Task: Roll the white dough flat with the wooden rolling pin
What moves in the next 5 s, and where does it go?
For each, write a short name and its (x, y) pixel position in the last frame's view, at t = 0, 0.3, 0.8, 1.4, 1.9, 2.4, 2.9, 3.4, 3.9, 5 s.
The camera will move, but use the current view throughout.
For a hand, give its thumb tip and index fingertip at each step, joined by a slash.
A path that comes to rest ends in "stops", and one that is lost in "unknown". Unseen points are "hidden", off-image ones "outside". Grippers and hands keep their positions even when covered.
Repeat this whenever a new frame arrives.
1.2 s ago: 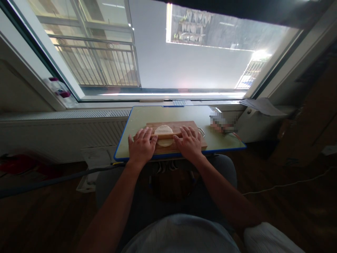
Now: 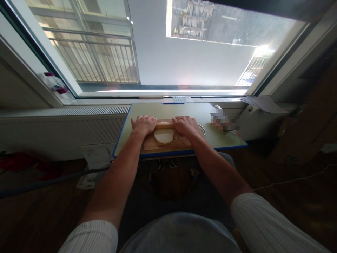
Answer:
wooden rolling pin: (164, 126) (164, 128) (165, 133) (166, 137) (166, 136) (166, 136) (166, 139) (166, 140) (166, 138) (166, 135)
left hand: (155, 119)/(155, 121) (155, 121)/(156, 123) (155, 130)/(154, 126) (155, 143)/(152, 133) (156, 139)/(153, 130) (156, 140)/(153, 131) (157, 144)/(152, 134) (157, 148)/(153, 138) (158, 142)/(154, 132) (157, 135)/(154, 129)
right hand: (174, 121)/(174, 123) (174, 123)/(174, 126) (176, 129)/(178, 123) (177, 145)/(182, 132) (177, 140)/(181, 130) (177, 141)/(181, 130) (176, 143)/(181, 132) (177, 150)/(182, 136) (176, 144)/(180, 131) (175, 136)/(180, 128)

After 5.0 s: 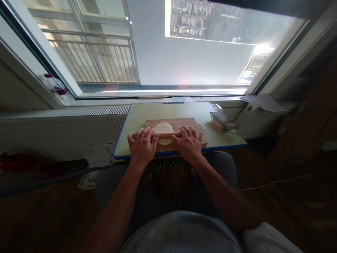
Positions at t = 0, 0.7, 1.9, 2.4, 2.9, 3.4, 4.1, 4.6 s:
wooden rolling pin: (165, 135) (165, 135) (165, 132) (165, 131) (165, 135) (165, 135) (165, 128) (164, 128)
left hand: (156, 135)/(153, 128) (156, 135)/(153, 128) (156, 128)/(154, 124) (157, 125)/(156, 124) (157, 138)/(154, 127) (159, 143)/(155, 131) (157, 123)/(157, 121) (157, 122)/(157, 121)
right hand: (174, 136)/(179, 127) (174, 135)/(179, 126) (173, 127)/(177, 123) (173, 125)/(175, 122) (175, 138)/(179, 127) (174, 144)/(176, 132) (172, 125)/(174, 120) (172, 124)/(175, 120)

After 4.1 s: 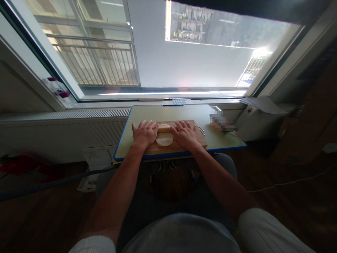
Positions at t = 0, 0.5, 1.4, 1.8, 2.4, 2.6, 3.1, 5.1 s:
right hand: (172, 128)/(174, 122) (172, 126)/(175, 122) (173, 134)/(178, 125) (170, 124)/(171, 122) (169, 119)/(170, 120) (170, 122)/(170, 122) stops

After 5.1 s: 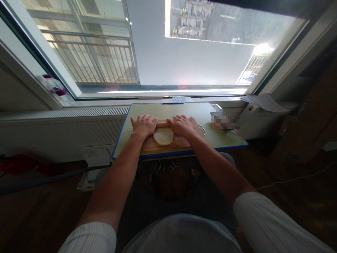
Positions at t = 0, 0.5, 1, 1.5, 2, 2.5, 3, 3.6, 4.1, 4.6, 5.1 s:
wooden rolling pin: (163, 124) (163, 122) (163, 124) (162, 126) (161, 123) (161, 123) (162, 127) (162, 127) (162, 127) (163, 130) (165, 134)
left hand: (157, 118)/(155, 119) (157, 115)/(154, 116) (156, 119)/(156, 121) (151, 130)/(151, 123) (152, 120)/(152, 117) (153, 119)/(154, 120) (152, 130)/(150, 123) (151, 117)/(152, 119) (147, 119)/(149, 120) (150, 124)/(152, 125) (151, 135)/(151, 129)
right hand: (168, 122)/(168, 120) (166, 115)/(169, 117) unknown

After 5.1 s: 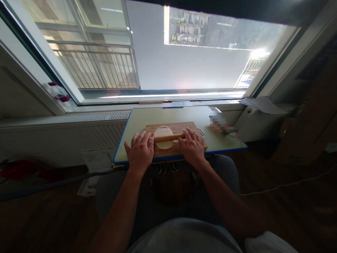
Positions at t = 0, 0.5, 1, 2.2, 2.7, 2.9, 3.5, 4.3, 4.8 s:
wooden rolling pin: (165, 138) (166, 139) (165, 136) (166, 121) stops
left hand: (152, 139)/(152, 134) (152, 139)/(151, 133) (153, 136)/(153, 135) (156, 114)/(154, 114) (158, 113)/(156, 114) (161, 113)/(158, 115) (161, 113)/(158, 117) (156, 119)/(155, 118) (157, 116)/(158, 119)
right hand: (181, 139)/(183, 130) (179, 140)/(184, 131) (180, 137)/(182, 130) (175, 113)/(176, 114) (176, 111)/(177, 113) (176, 112)/(176, 115) (173, 113)/(174, 115) (173, 116)/(172, 118) (174, 115)/(175, 119)

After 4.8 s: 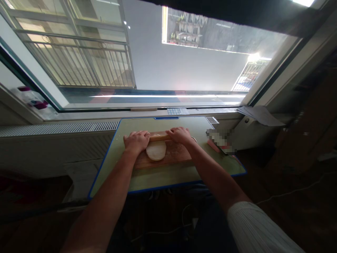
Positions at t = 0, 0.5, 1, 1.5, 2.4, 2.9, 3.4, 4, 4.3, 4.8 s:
wooden rolling pin: (157, 138) (157, 148) (157, 155) (157, 149) (156, 155) (157, 159) (157, 151) (156, 156) (156, 156) (157, 150)
left hand: (147, 133)/(149, 135) (147, 144)/(147, 142) (147, 159)/(145, 149) (147, 144)/(147, 141) (146, 158)/(145, 148) (145, 165)/(144, 153) (147, 147)/(146, 140) (146, 160)/(146, 149) (146, 161)/(145, 150) (148, 144)/(148, 140)
right hand: (167, 132)/(169, 134) (170, 141)/(171, 141) (171, 154)/(174, 144) unknown

